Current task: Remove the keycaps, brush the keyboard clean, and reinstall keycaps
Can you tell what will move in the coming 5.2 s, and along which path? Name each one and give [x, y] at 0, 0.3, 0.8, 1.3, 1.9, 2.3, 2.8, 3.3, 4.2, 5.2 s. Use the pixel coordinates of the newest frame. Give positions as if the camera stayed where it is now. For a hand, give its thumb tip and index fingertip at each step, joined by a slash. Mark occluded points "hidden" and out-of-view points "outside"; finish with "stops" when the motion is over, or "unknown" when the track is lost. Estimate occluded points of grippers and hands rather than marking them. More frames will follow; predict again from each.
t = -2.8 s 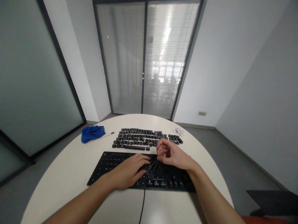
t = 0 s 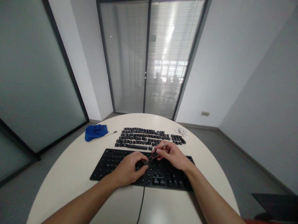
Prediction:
wire keycap puller: [155, 154] [153, 152] [152, 151] [155, 148] [154, 149] [153, 149] [150, 153] [151, 155] [161, 158] [164, 158]
black keycap: [146, 162] [144, 157] [144, 154] [144, 153] [143, 153] [142, 152] [143, 154] [142, 155] [147, 159] [157, 150]
left hand: [146, 167]/[149, 163] [144, 157]/[146, 159] [144, 154]/[146, 156] [143, 155]/[147, 149] [145, 155]/[148, 150] [145, 155]/[145, 150] [147, 155]/[148, 154] [145, 156]/[146, 152] [146, 161]/[150, 158] [154, 150]/[157, 148]
right hand: [156, 150]/[156, 151] [153, 152]/[155, 152] [154, 149]/[156, 149] [158, 144]/[160, 145] [157, 147]/[159, 147] [155, 149]/[158, 149] [152, 154]/[156, 154] [153, 158]/[154, 158] [162, 157]/[162, 145] [166, 155]/[165, 150]

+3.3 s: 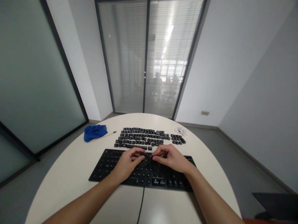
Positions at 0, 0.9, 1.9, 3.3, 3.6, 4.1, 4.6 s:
wire keycap puller: [150, 156] [161, 158] [163, 158] [150, 165] [150, 169] [151, 164] [152, 160]
black keycap: [141, 155] [146, 159] [155, 149] stops
left hand: [144, 156]/[145, 152] [146, 161]/[150, 158] [154, 150]/[156, 148] [144, 168]/[152, 160] [143, 168]/[152, 160] [144, 188]/[152, 173] [148, 183]/[152, 177]
right hand: [153, 159]/[154, 158] [161, 157]/[161, 145] [165, 155]/[164, 150] [148, 164]/[150, 167] [147, 177]/[147, 177] [147, 170]/[148, 167] [150, 162]/[150, 160]

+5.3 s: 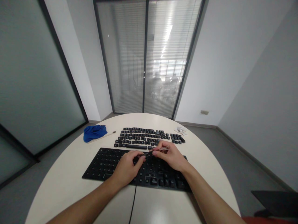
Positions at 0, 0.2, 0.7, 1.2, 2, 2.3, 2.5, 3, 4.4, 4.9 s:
wire keycap puller: [151, 152] [151, 153] [151, 153] [151, 154] [155, 157] [157, 156] [161, 156] [170, 147] [174, 143] [167, 149]
black keycap: [143, 156] [142, 155] [142, 155] [142, 155] [144, 162] [144, 162] [144, 163] [150, 157] [158, 149] [158, 149]
left hand: [144, 156]/[146, 158] [144, 155]/[147, 156] [144, 157]/[149, 155] [145, 156]/[148, 154] [143, 165]/[146, 158] [143, 165]/[147, 161] [142, 164]/[146, 162] [148, 158]/[152, 155] [157, 150]/[158, 148] [152, 157]/[156, 154]
right hand: [152, 153]/[158, 153] [152, 153]/[158, 152] [152, 153]/[158, 152] [152, 154]/[155, 154] [157, 154]/[157, 153] [159, 151]/[160, 151] [161, 151]/[162, 150] [169, 143]/[172, 145] [173, 136]/[172, 139] [166, 141]/[169, 145]

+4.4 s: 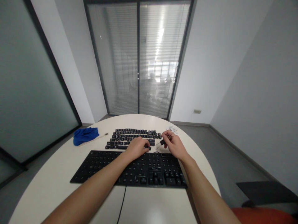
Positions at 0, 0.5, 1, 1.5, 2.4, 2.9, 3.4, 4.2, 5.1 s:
wire keycap puller: [162, 142] [155, 148] [145, 164] [141, 172] [145, 158] [143, 153] [142, 153] [155, 151] [165, 147]
black keycap: [143, 180] [143, 180] [143, 180] [143, 177] [143, 172] [138, 159] [136, 157] [140, 162] [150, 148]
left hand: [148, 149]/[149, 147] [142, 157]/[146, 153] [136, 181]/[145, 161] [138, 186]/[145, 167] [140, 184]/[146, 175] [139, 158]/[141, 160] [136, 156]/[140, 155] [138, 164]/[142, 160] [151, 149]/[152, 147]
right hand: [162, 135]/[162, 138] [154, 140]/[157, 144] [140, 160]/[145, 162] [134, 184]/[138, 182] [142, 160]/[143, 161] [141, 151]/[142, 151] [142, 152]/[142, 150] [152, 145]/[155, 141] [162, 136]/[161, 137]

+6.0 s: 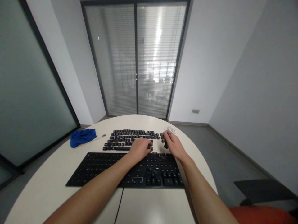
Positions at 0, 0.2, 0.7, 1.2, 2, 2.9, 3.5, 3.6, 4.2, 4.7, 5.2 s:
black keyboard: [128, 170] [128, 170] [119, 170] [117, 170] stops
wire keycap puller: [166, 145] [165, 145] [156, 150] [142, 161] [146, 162] [147, 162] [147, 159] [147, 159] [150, 155] stops
black keycap: hidden hidden hidden hidden hidden hidden [141, 170] [141, 170] [140, 163] [139, 159] [139, 158]
left hand: [151, 149]/[152, 147] [154, 153]/[154, 150] [142, 167]/[147, 156] [135, 166]/[145, 159] [138, 178]/[145, 169] [138, 177]/[145, 170] [138, 177]/[146, 171] [139, 177]/[145, 171] [137, 167]/[142, 163] [137, 161]/[138, 164] [139, 159]/[143, 158]
right hand: [164, 132]/[163, 139] [163, 131]/[162, 139] [152, 139]/[156, 147] [133, 160]/[142, 161] [140, 171]/[142, 168] [142, 173]/[142, 171] [142, 169]/[143, 168] [142, 168]/[143, 167] [142, 160]/[143, 158] [141, 161]/[143, 158] [143, 158]/[145, 156]

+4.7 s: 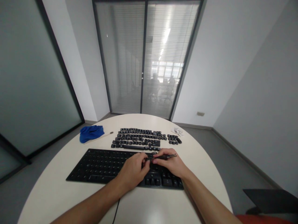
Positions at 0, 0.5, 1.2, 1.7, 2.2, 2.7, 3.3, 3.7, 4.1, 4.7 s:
wire keycap puller: [162, 157] [164, 155] [158, 153] [156, 154] [156, 155] [156, 159] [153, 165] stops
black keycap: [149, 160] [150, 159] [146, 154] [146, 155] [146, 156] [145, 157] [148, 159] [150, 160] [166, 144] [166, 146]
left hand: [147, 161]/[147, 164] [150, 159]/[154, 159] [146, 156]/[148, 151] [146, 157]/[151, 154] [147, 157]/[150, 154] [146, 160]/[147, 152] [148, 162]/[148, 157] [149, 163]/[149, 157] [149, 170]/[149, 163] [146, 186]/[148, 180]
right hand: [152, 161]/[153, 158] [154, 159]/[155, 157] [156, 154]/[157, 151] [156, 157]/[158, 156] [155, 158]/[158, 157] [159, 155]/[159, 156] [160, 149]/[157, 153] [152, 163]/[149, 159] [167, 146]/[166, 144] [168, 147]/[168, 147]

